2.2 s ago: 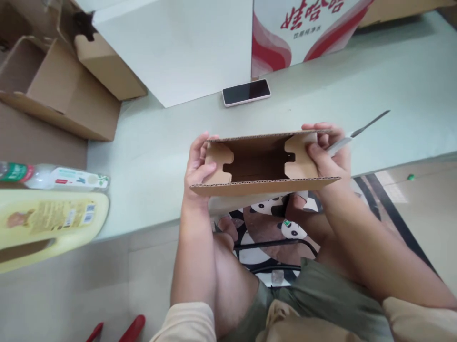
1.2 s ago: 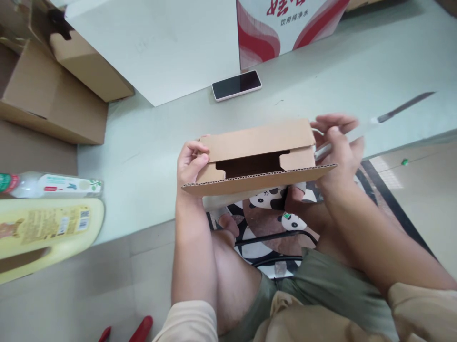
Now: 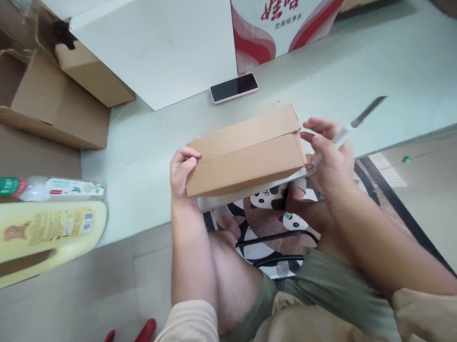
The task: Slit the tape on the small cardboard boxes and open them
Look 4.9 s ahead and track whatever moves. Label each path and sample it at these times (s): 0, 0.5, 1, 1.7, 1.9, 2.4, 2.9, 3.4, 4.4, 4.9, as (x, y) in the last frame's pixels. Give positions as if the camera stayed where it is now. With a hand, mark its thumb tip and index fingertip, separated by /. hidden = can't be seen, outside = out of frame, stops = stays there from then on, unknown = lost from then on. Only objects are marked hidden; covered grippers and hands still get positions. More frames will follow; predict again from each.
small brown cardboard box: (245, 152) (231, 146) (227, 127) (220, 139) (218, 136) (225, 142) (228, 145) (230, 146) (227, 145) (200, 128)
white utility knife: (344, 132) (306, 148) (293, 161) (308, 160) (302, 140) (291, 142) (291, 146) (290, 148) (283, 159) (273, 167)
left hand: (196, 158)/(194, 160) (181, 157)/(178, 161) (202, 140)/(202, 141) (186, 158)/(202, 149) (181, 155)/(206, 146) (192, 158)/(211, 147) (196, 160)/(210, 145) (203, 162)/(212, 145) (201, 162)/(211, 143) (174, 157)/(191, 144)
right hand: (309, 136)/(304, 124) (286, 147)/(279, 136) (277, 167)/(267, 131) (288, 163)/(270, 150) (290, 142)/(288, 144) (302, 144)/(274, 154) (297, 144)/(274, 161) (290, 148)/(287, 167) (282, 162)/(289, 177) (274, 171)/(285, 183)

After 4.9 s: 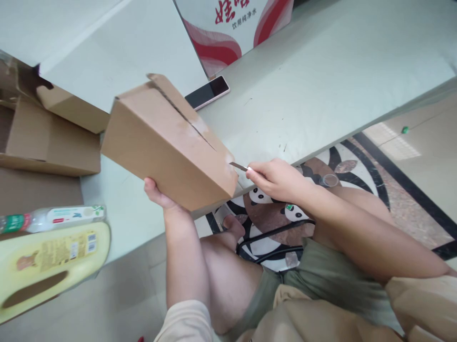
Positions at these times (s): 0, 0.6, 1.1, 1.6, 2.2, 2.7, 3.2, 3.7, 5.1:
small brown cardboard box: (168, 144) (161, 144) (168, 146) (177, 151) (180, 151) (131, 141) (185, 147) (210, 139) (224, 132)
white utility knife: (245, 169) (242, 171) (243, 171) (245, 176) (246, 175) (247, 170) (253, 155) hidden (244, 176)
left hand: (145, 177)/(164, 160) (139, 180)/(166, 161) (142, 180)/(161, 159) (155, 179)/(168, 158) (161, 178)/(171, 156) (125, 178)/(145, 148) (151, 164)/(171, 153) (159, 162)/(181, 156) (178, 164)/(180, 164)
right hand: (246, 173)/(260, 182) (242, 174)/(251, 187) (243, 174)/(258, 185) (246, 179)/(255, 188) (246, 179)/(251, 184) (250, 173)/(253, 178) (256, 164)/(247, 148) (247, 172)/(243, 136) (283, 122)/(285, 145)

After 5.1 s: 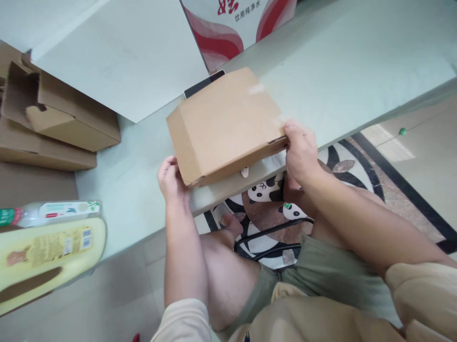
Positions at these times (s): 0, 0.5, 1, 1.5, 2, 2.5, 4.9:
small brown cardboard box: (225, 126) (231, 158) (212, 125) (241, 127) (219, 109) (216, 136) hidden
right hand: (286, 116)/(287, 141) (304, 111)/(308, 133) (290, 110)/(277, 117) (274, 125)/(271, 127) (268, 140)/(262, 118) (269, 149)/(262, 152) (301, 59)/(311, 85)

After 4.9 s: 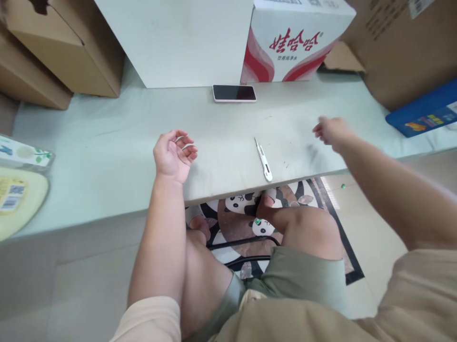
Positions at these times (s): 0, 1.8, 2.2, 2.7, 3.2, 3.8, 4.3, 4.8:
white utility knife: (264, 161) (256, 127) (309, 151) (298, 151) (298, 150) (317, 148) (329, 153) (295, 156)
small brown cardboard box: (71, 48) (201, 116) (246, 140) (233, 141) (234, 144) (253, 151) (252, 161) (215, 136)
left hand: (175, 128)/(181, 135) (65, 161)/(68, 151) (179, 125)/(193, 139) (195, 127)/(182, 115) (203, 138)/(189, 129) (215, 155)/(211, 151) (233, 162)/(221, 152) (183, 165)/(183, 158)
right hand: (318, 108)/(316, 129) (216, 125)/(210, 101) (275, 145)/(268, 142) (281, 141)/(269, 140) (293, 152)/(276, 148) (302, 155)/(302, 153) (309, 159)/(302, 158) (290, 157)/(275, 149)

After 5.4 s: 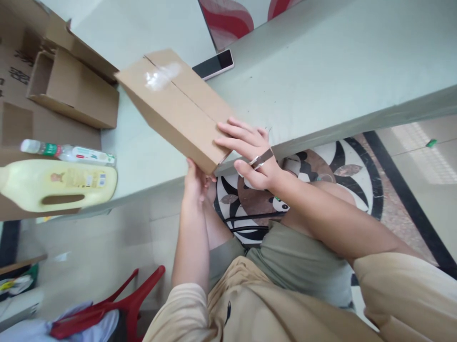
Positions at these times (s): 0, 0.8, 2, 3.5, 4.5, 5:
white utility knife: (260, 160) (264, 149) (241, 169) (253, 168) (255, 156) (264, 140)
small brown cardboard box: (179, 106) (190, 133) (195, 127) stops
left hand: (188, 151)/(210, 154) (182, 158)/(191, 139) (190, 159)/(194, 136) (190, 160)/(195, 137) (190, 160)/(194, 137) (193, 156)/(197, 136)
right hand: (233, 166)/(210, 142) (235, 154)/(217, 146) (220, 175)/(223, 164) (228, 163)/(227, 161) (232, 150)/(229, 150) unknown

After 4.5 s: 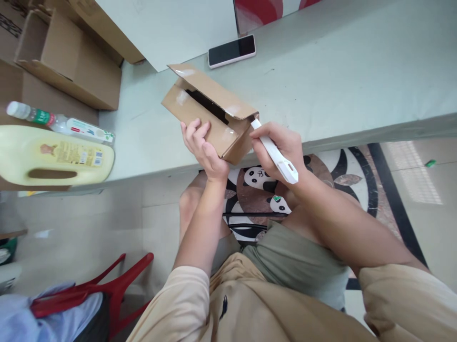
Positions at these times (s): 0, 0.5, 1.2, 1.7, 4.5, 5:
white utility knife: (274, 151) (285, 136) (298, 117) (277, 118) (284, 111) (284, 111)
small brown cardboard box: (211, 114) (213, 113) (208, 127) (205, 126) (218, 213) (223, 206)
left hand: (202, 148)/(208, 124) (206, 144)/(211, 122) (197, 161)/(192, 147) (191, 176)/(178, 150) unknown

